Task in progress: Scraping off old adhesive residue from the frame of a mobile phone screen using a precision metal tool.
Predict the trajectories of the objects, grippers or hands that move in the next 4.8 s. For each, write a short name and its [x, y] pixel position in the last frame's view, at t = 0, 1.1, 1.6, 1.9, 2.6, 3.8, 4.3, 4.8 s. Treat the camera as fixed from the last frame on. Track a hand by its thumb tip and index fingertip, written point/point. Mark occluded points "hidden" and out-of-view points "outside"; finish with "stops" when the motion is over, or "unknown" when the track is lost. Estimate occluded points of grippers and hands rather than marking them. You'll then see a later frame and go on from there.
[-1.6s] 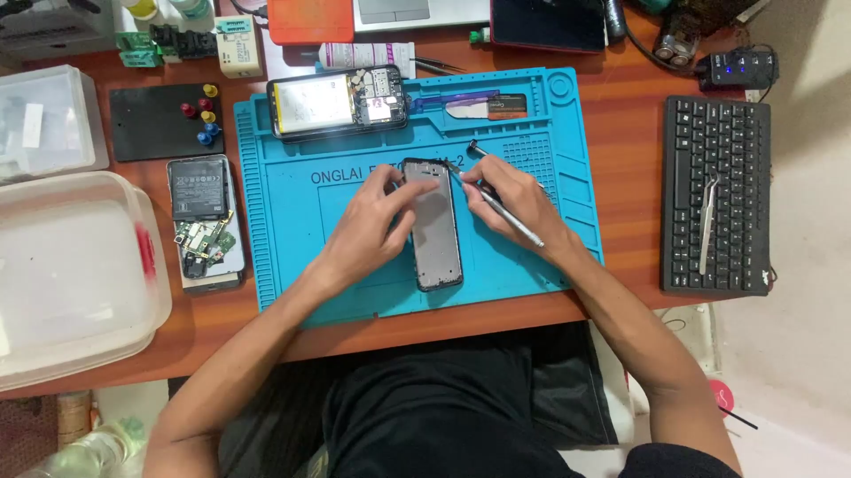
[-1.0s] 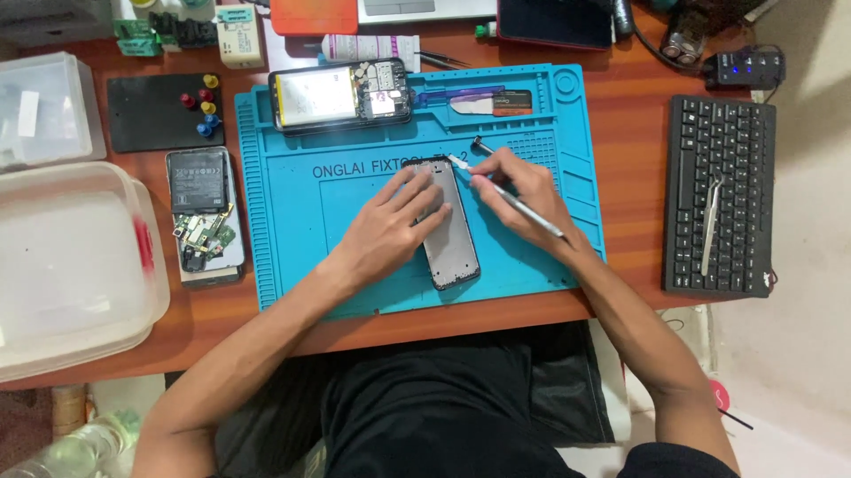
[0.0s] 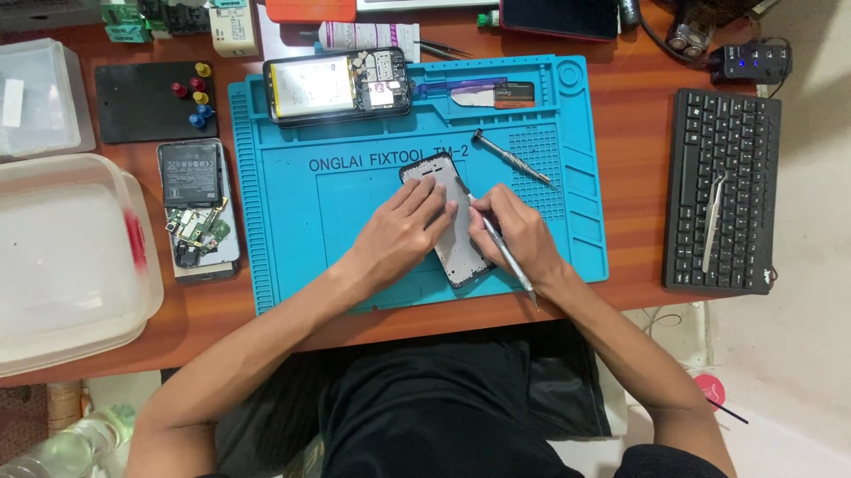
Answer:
grey phone screen frame with black rim: [448, 219] [426, 203] [423, 200] [423, 201] [423, 200] [420, 211] stops
silver precision knife: [493, 236] [480, 207] [476, 213] [474, 210] [481, 215] [483, 207] [467, 212] [466, 212]
left hand: [442, 213]/[449, 205] [428, 195]/[423, 196] [419, 198]/[429, 185] [425, 198]/[429, 186] [424, 196]/[429, 187] [413, 209]/[426, 199] stops
right hand: [469, 211]/[477, 209] [439, 175]/[441, 176] [438, 185]/[444, 181] [435, 181]/[442, 179] [441, 184]/[445, 182] [443, 187]/[451, 181] [436, 188]/[439, 187] [433, 188]/[438, 188]

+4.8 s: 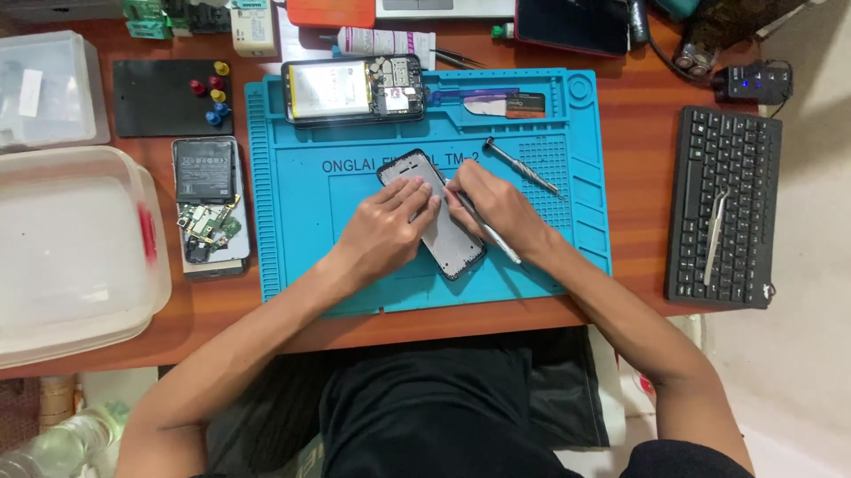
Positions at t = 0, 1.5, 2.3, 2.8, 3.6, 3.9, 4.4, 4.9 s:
right hand: [445, 193]/[451, 194] [441, 180]/[446, 186] [449, 191]/[453, 196] [438, 181]/[449, 185] [439, 177]/[449, 186] [441, 181]/[451, 189] [438, 177]/[444, 181] [439, 184]/[444, 183]

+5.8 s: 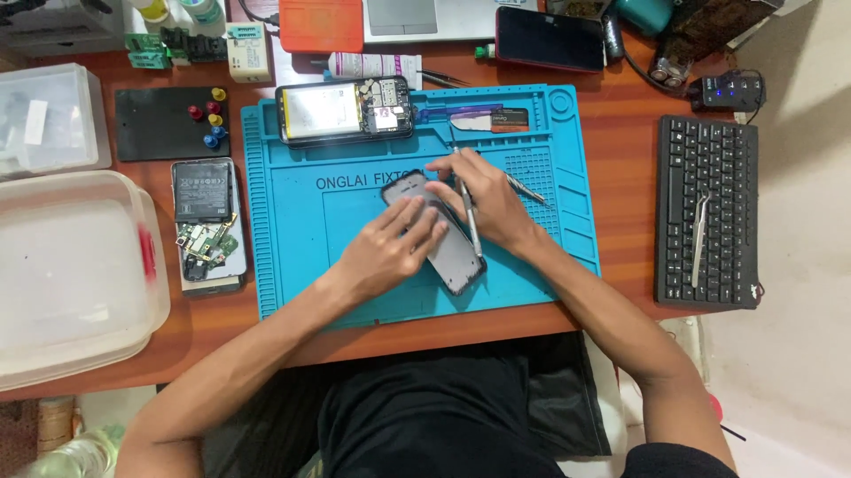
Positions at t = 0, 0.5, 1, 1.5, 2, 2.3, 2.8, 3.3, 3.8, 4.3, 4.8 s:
silver precision knife: [468, 203] [493, 189] [484, 188] [478, 207] [475, 211] [475, 210] [469, 210] [472, 197] [464, 215] [459, 210] [462, 219]
left hand: [432, 230]/[443, 227] [446, 241]/[455, 236] [437, 232]/[451, 230] [418, 225]/[442, 217] [414, 228]/[441, 218] [411, 227]/[440, 212] [412, 222]/[440, 206] stops
right hand: [430, 183]/[428, 169] [443, 175]/[447, 178] [451, 167]/[445, 176] [444, 186]/[444, 176] [442, 188]/[442, 178] [441, 187]/[443, 179] [437, 188]/[440, 186] [436, 175]/[438, 177] [432, 191]/[434, 188] [432, 191]/[434, 188] [429, 198]/[433, 193]

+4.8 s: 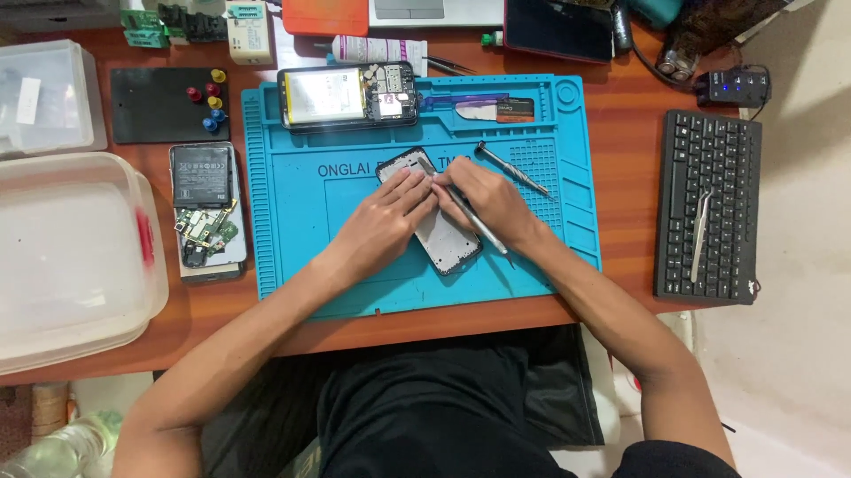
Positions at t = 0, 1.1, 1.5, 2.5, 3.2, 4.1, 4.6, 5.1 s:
grey phone screen frame with black rim: [429, 211] [428, 211] [427, 210] [437, 209] [434, 211] [404, 234] [406, 233] [411, 233]
silver precision knife: [467, 210] [465, 203] [465, 198] [489, 187] [498, 183] [479, 206] [477, 214] [475, 217]
left hand: [417, 211]/[442, 194] [417, 209]/[442, 192] [415, 207]/[442, 190] [416, 198]/[462, 200] [395, 183]/[375, 110] [399, 189]/[396, 151] [397, 189]/[401, 164] [402, 189]/[403, 169]
right hand: [434, 188]/[438, 183] [435, 184]/[438, 183] [434, 178]/[438, 176] [442, 158]/[445, 173] [447, 165]/[446, 185] [446, 185]/[447, 176] [442, 191]/[446, 189] [444, 195]/[448, 194]

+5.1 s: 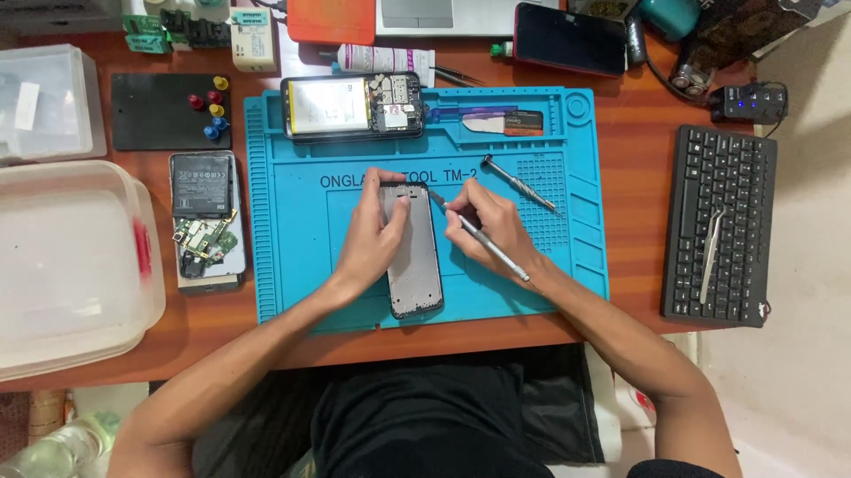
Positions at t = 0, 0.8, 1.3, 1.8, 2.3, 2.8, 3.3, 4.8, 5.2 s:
grey phone screen frame with black rim: [412, 250] [412, 250] [409, 247] [404, 245] [406, 244] [407, 245] [397, 241] [394, 240] [383, 249]
silver precision knife: [479, 235] [468, 250] [465, 245] [469, 228] [469, 244] [465, 244] [471, 225] [470, 233] [486, 236]
right hand: [448, 211]/[451, 211] [442, 223]/[444, 224] [438, 219]/[445, 227] [436, 206]/[439, 209] [437, 215]/[440, 215] [433, 218]/[438, 217] [432, 206]/[433, 205] [436, 208]/[441, 209] [449, 222]/[457, 222]

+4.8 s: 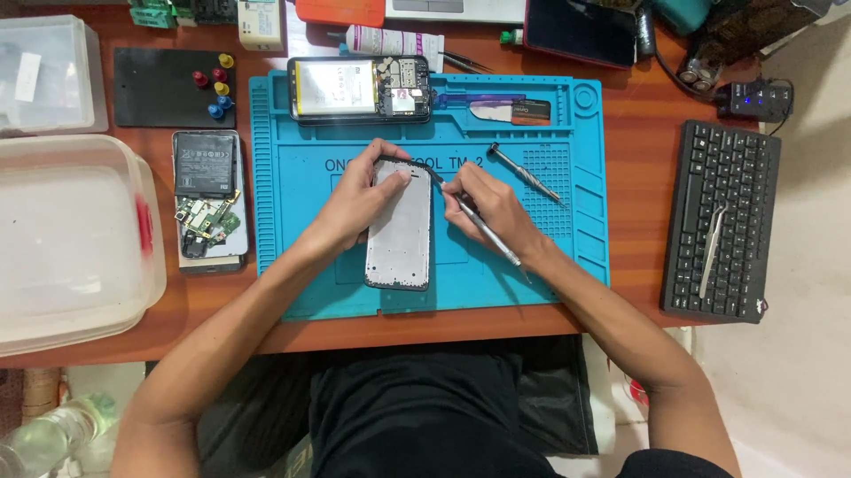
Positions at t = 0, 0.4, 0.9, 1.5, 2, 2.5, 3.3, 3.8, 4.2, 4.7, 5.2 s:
grey phone screen frame with black rim: [400, 224] [389, 233] [385, 224] stops
silver precision knife: [476, 219] [493, 222] [488, 221] [491, 227] [488, 224] [491, 223] [495, 222] [488, 227] [489, 229] [486, 227] [483, 223]
left hand: [409, 177]/[414, 161] [410, 188]/[416, 161] [397, 185]/[389, 159] [395, 184]/[389, 158] [396, 183]/[389, 156] [394, 184]/[388, 157] [396, 189]/[389, 161] stops
right hand: [443, 194]/[448, 195] [456, 208]/[464, 207] [455, 205]/[460, 209] [451, 206]/[460, 205] [451, 205]/[457, 204] [455, 201]/[456, 197] [455, 203]/[465, 209] [453, 206]/[461, 209] [453, 203]/[461, 212] [450, 208]/[460, 213] [446, 200]/[453, 208]

